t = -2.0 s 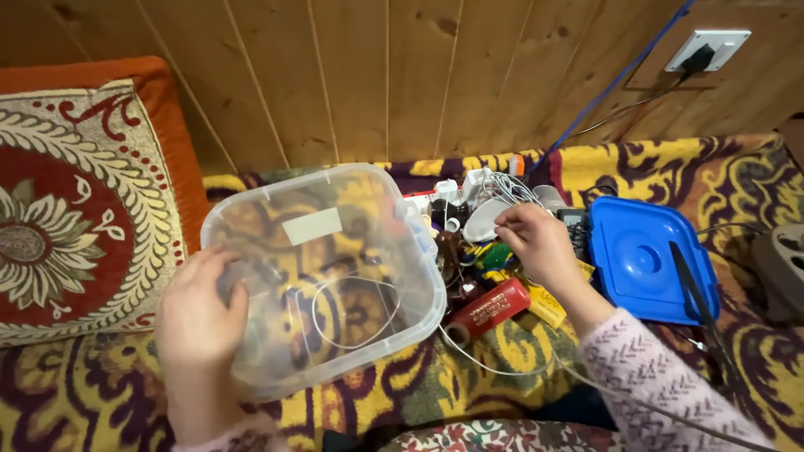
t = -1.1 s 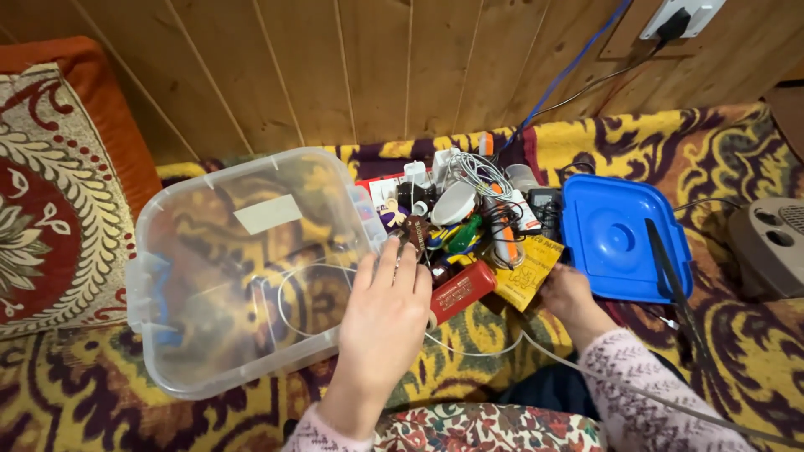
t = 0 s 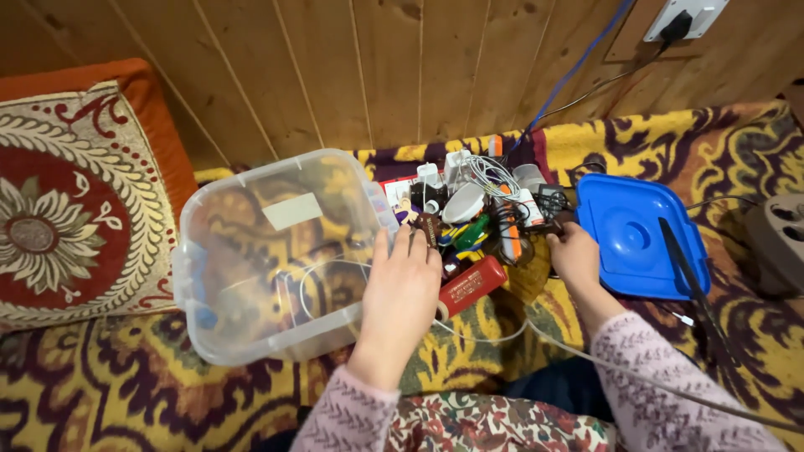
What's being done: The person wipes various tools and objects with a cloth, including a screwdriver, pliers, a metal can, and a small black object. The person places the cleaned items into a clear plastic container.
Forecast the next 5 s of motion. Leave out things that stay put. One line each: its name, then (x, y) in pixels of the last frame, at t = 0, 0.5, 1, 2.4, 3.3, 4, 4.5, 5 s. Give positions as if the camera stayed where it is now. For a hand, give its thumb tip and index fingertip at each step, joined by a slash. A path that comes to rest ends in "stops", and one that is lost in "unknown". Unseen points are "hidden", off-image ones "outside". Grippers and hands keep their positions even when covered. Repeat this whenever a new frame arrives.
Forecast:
brown and white striped cloth: (548, 234) (567, 221) (495, 204) (482, 218) (482, 229) (486, 234) (500, 238) (498, 238)
round white light fixture with orange back: (464, 203) (464, 203) (456, 203) (457, 225) (454, 245) (466, 245) (476, 264) (475, 258)
left hand: (429, 269)/(431, 253) (491, 271)/(490, 230) (502, 261)/(473, 189) (456, 229)/(455, 230) (420, 226)/(447, 216) (448, 224)/(465, 216) (482, 260)/(483, 233) (494, 254)/(487, 228)
right hand: (543, 237)/(554, 234) (565, 215)/(579, 209) (471, 247)/(484, 223) (475, 233)/(468, 191) (471, 236)/(457, 200) (473, 221)/(478, 189) (474, 247)/(477, 216) (478, 244)/(480, 210)

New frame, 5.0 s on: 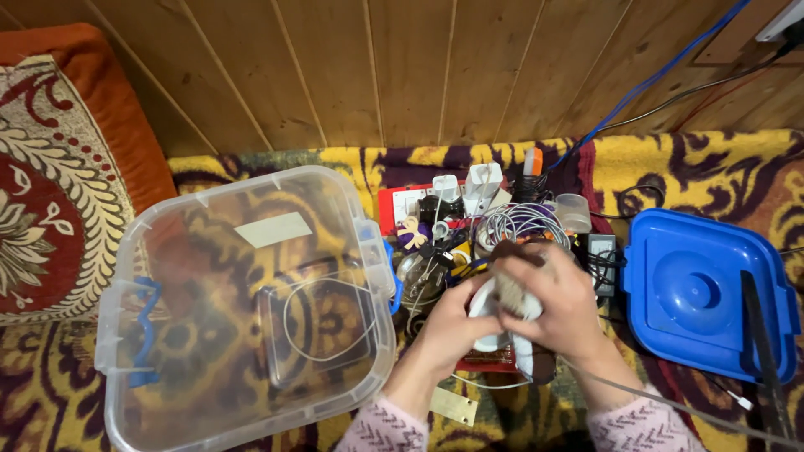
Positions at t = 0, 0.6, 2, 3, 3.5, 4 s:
brown and white striped cloth: (523, 299) (550, 270) (501, 302) (500, 303) (539, 299) (554, 290)
round white light fixture with orange back: (490, 314) (508, 287) (303, 265) (292, 310) stops
left hand: (515, 320)/(509, 277) (519, 303)/(514, 250) (306, 262)/(305, 258) (314, 283)/(307, 247) (396, 305)/(392, 282) (487, 339)/(479, 305)
right hand: (496, 300)/(504, 261) (544, 258)/(563, 229) (476, 278)/(488, 237) (479, 281)/(482, 239) (516, 268)/(518, 234) (535, 257)/(561, 204)

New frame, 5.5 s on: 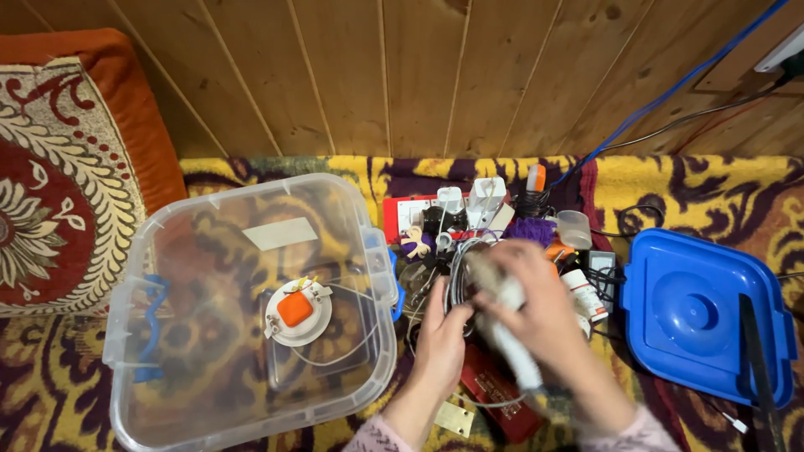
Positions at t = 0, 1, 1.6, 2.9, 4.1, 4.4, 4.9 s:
brown and white striped cloth: (500, 311) (525, 298) (530, 294) (543, 317) (502, 334) (519, 322) (530, 297)
coil of grey wire: (465, 276) (468, 284) (477, 307) (467, 279) (450, 279) (454, 290) (466, 292)
left hand: (467, 304)/(442, 275) (469, 311)/(465, 279) (465, 288)/(471, 281) (433, 283)/(439, 275) (434, 282)/(459, 266) (426, 278)/(451, 258) (436, 282)/(461, 260)
right hand: (476, 293)/(479, 255) (503, 283)/(509, 238) (520, 286)/(520, 237) (533, 309)/(511, 272) (469, 353)/(461, 297) (515, 329)/(480, 296) (508, 303)/(503, 254)

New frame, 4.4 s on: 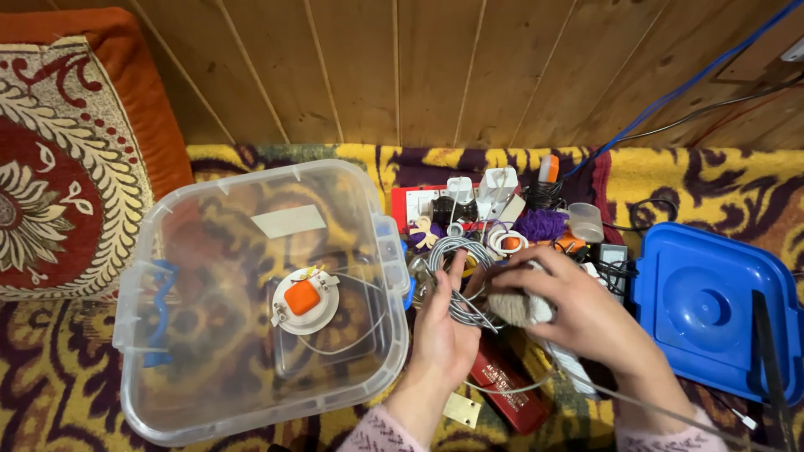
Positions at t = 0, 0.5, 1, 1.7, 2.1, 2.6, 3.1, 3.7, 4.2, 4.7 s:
brown and white striped cloth: (533, 314) (544, 289) (563, 304) (561, 309) (550, 310) (562, 309) (565, 298) (611, 323) (600, 304) (568, 300)
coil of grey wire: (465, 281) (477, 284) (493, 283) (322, 231) (304, 309) (347, 332) stops
green and yellow screwdriver: hidden hidden hidden (514, 324) (514, 324) (514, 324) (514, 324) (524, 300) (529, 287) (533, 284)
left hand: (438, 268)/(463, 248) (449, 272)/(472, 251) (486, 287)/(457, 263) (318, 218)/(314, 189) (343, 291)/(332, 291) (366, 289)/(361, 241) (518, 346)/(504, 279) (521, 331)/(499, 300) (506, 317)/(502, 293) (538, 311)/(525, 334)
right hand: (527, 321)/(493, 287) (520, 295)/(517, 245) (549, 296)/(526, 255) (535, 293)/(532, 249) (522, 299)/(520, 255) (532, 291)/(530, 247) (544, 284)/(542, 245) (606, 303)/(606, 272) (586, 276)/(593, 236) (544, 260)/(547, 228)

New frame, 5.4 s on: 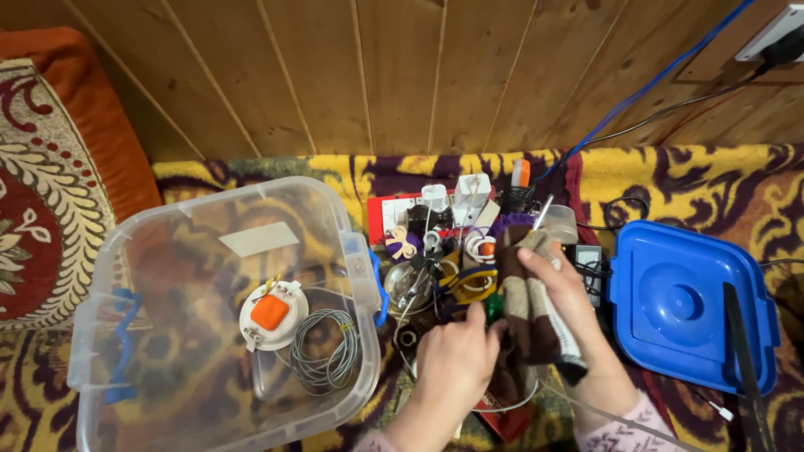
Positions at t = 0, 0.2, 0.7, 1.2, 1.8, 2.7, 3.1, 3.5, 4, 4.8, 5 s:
brown and white striped cloth: (533, 301) (565, 290) (548, 293) (538, 296) (543, 297) (489, 323) (483, 338) (489, 363) (504, 334) (495, 354) (493, 335)
green and yellow screwdriver: (499, 299) (511, 314) (501, 306) (498, 293) (503, 298) (461, 268) (452, 261) (440, 260) (448, 270) (441, 259) (463, 261)
left hand: (500, 323)/(477, 324) (513, 331)/(490, 338) (495, 323)/(491, 317) (490, 315)/(481, 303) (490, 305)/(494, 308) (451, 283)/(456, 257) (442, 283)/(444, 250) (432, 284)/(434, 246) (449, 288)/(437, 244) (444, 283)/(433, 239) (443, 280)/(453, 247)
right hand: (521, 253)/(522, 241) (564, 234)/(560, 229) (548, 236)/(539, 241) (532, 243)/(534, 248) (539, 243)/(546, 231) (466, 303)/(474, 265) (463, 329)/(460, 301) (465, 361)/(452, 337) (475, 318)/(470, 290) (469, 348)/(453, 325) (468, 314)/(467, 287)

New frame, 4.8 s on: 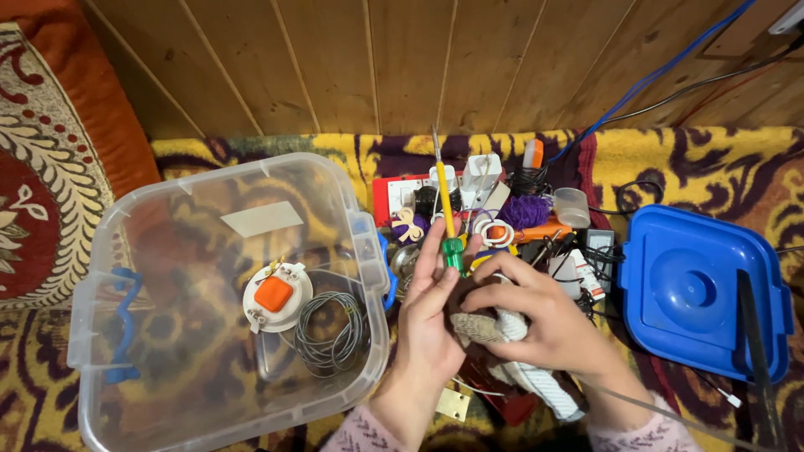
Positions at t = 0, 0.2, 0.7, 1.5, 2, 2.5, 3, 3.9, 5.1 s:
brown and white striped cloth: (505, 342) (503, 322) (513, 309) (555, 280) (573, 275) (577, 273) (562, 280) (556, 282) (546, 289)
green and yellow screwdriver: (451, 244) (473, 246) (483, 249) (524, 276) (534, 280) (528, 283) (516, 287) (267, 253) (273, 337)
left hand: (452, 269)/(441, 223) (451, 265)/(461, 231) (488, 292)/(476, 236) (497, 319)/(518, 258) (507, 319)/(531, 258) (513, 311)/(507, 275) (508, 300)/(504, 272) (243, 293)/(253, 260) (225, 310)/(235, 303)
right hand: (479, 335)/(462, 311) (477, 300)/(477, 272) (495, 282)/(495, 259) (559, 233)/(590, 222) (586, 225)/(618, 218) (594, 225)/(628, 219) (573, 231)/(607, 223) (581, 226)/(605, 217) (569, 229)/(593, 220)

